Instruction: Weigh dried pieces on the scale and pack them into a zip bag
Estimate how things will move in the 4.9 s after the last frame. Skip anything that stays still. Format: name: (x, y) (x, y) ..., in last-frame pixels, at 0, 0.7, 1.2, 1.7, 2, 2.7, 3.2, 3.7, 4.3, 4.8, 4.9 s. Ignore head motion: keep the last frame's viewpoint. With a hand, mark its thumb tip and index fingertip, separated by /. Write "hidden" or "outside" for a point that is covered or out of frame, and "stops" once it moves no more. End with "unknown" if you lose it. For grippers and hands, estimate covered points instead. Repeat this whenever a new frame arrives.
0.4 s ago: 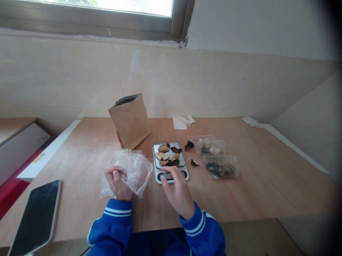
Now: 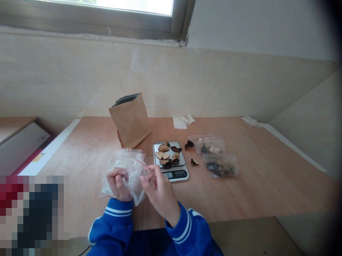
clear zip bag: (135, 175) (136, 165) (144, 160) (144, 161) (144, 161) (147, 163) stops
tan and black dried piece: (166, 164) (166, 164) (166, 164) (166, 164) (166, 167) (146, 164) stops
left hand: (119, 176)/(123, 175) (115, 163)/(120, 165) (127, 157)/(130, 156) (130, 157)/(132, 157) (130, 158)/(133, 157) (130, 158)/(133, 158) (131, 158)/(132, 159) (131, 159)/(133, 158) (132, 162)/(134, 161) stops
right hand: (143, 177)/(145, 172) (182, 159)/(178, 157) (171, 170)/(170, 160) (171, 169)/(169, 165) (174, 166)/(171, 165) (177, 153)/(173, 150) (179, 167)/(173, 162) (176, 156)/(175, 151) (168, 154)/(163, 150) (177, 151)/(173, 149) (176, 150)/(173, 147)

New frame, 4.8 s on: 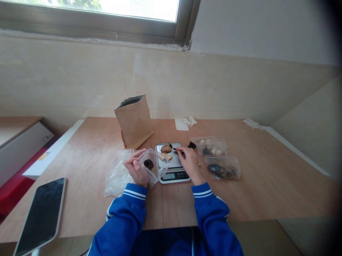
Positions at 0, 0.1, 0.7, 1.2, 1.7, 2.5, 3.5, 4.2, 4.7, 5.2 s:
bunch of tan dried pieces: (166, 152) (166, 152) (166, 152) (166, 155) (166, 155) (153, 151) hidden hidden (151, 162) (154, 163)
black dried piece with pale edge: hidden hidden hidden hidden hidden (172, 151) (172, 152) (151, 150) hidden hidden
right hand: (180, 152)/(176, 150) (179, 151)/(176, 148) (169, 152)/(165, 146) (163, 156)/(160, 151) (165, 157)/(163, 154) (147, 150)/(145, 148) (170, 152)/(169, 147) (146, 156)/(144, 146) (160, 156)/(160, 148) (164, 168)/(157, 161)

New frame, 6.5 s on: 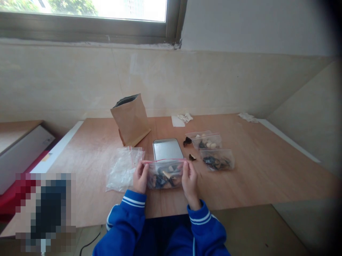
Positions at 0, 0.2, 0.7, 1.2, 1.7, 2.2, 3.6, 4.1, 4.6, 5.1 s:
left hand: (149, 164)/(151, 164) (150, 164)/(150, 163) (150, 165)/(149, 166) (149, 166)/(148, 166) (151, 167)/(148, 166) (151, 167)/(149, 166) (155, 169)/(153, 169) (155, 170)/(153, 170) (157, 171)/(156, 170) (158, 171)/(156, 171)
right hand: (186, 163)/(180, 164) (187, 164)/(181, 165) (190, 164)/(184, 164) (189, 164)/(185, 166) (184, 166)/(181, 165) (184, 165)/(182, 165) (179, 166)/(176, 166) (179, 166)/(177, 166) (175, 170)/(174, 169) (174, 169)/(172, 169)

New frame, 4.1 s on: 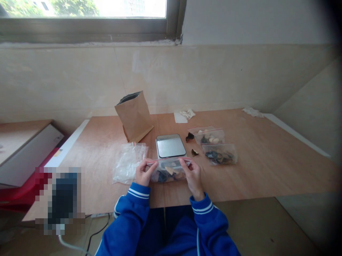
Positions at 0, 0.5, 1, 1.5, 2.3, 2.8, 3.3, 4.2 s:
left hand: (157, 163)/(156, 164) (160, 164)/(159, 163) (161, 164)/(159, 165) (161, 165)/(159, 166) (162, 165)/(160, 167) (163, 166)/(162, 166) stops
right hand: (181, 160)/(179, 160) (177, 163)/(176, 162) (176, 163)/(175, 162) (177, 163)/(176, 164) (172, 166)/(171, 167) (172, 166)/(172, 167) (169, 168)/(168, 169) (167, 167)/(166, 168)

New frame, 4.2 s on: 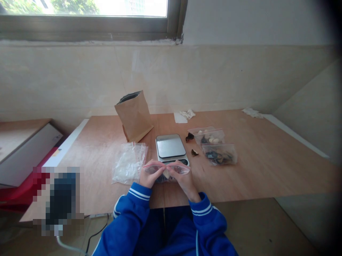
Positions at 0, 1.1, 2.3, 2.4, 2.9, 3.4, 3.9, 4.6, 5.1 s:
brown paper pouch: (134, 117) (134, 117) (136, 123) (138, 125) (144, 134) (145, 137) (145, 136) (144, 136) (142, 134)
clear zip bag: (166, 174) (217, 165) (223, 156) stops
dark curled dried piece: (190, 137) (190, 137) (190, 137) (190, 137) (187, 138) (188, 138) (165, 141) (165, 138) (165, 138)
left hand: (165, 168)/(164, 168) (147, 150)/(153, 147) (132, 139)/(129, 136) (131, 139)/(129, 137) (132, 140)/(131, 135) (135, 142)/(132, 135) (134, 141)/(132, 135) (133, 140)/(131, 135) (131, 140)/(131, 135)
right hand: (167, 168)/(166, 168) (245, 152)/(227, 162) (187, 147)/(185, 137) (186, 145)/(184, 136) (185, 141)/(183, 140) (185, 140)/(184, 140) (165, 140)/(164, 142) (184, 145)/(183, 143) (183, 148)/(178, 151)

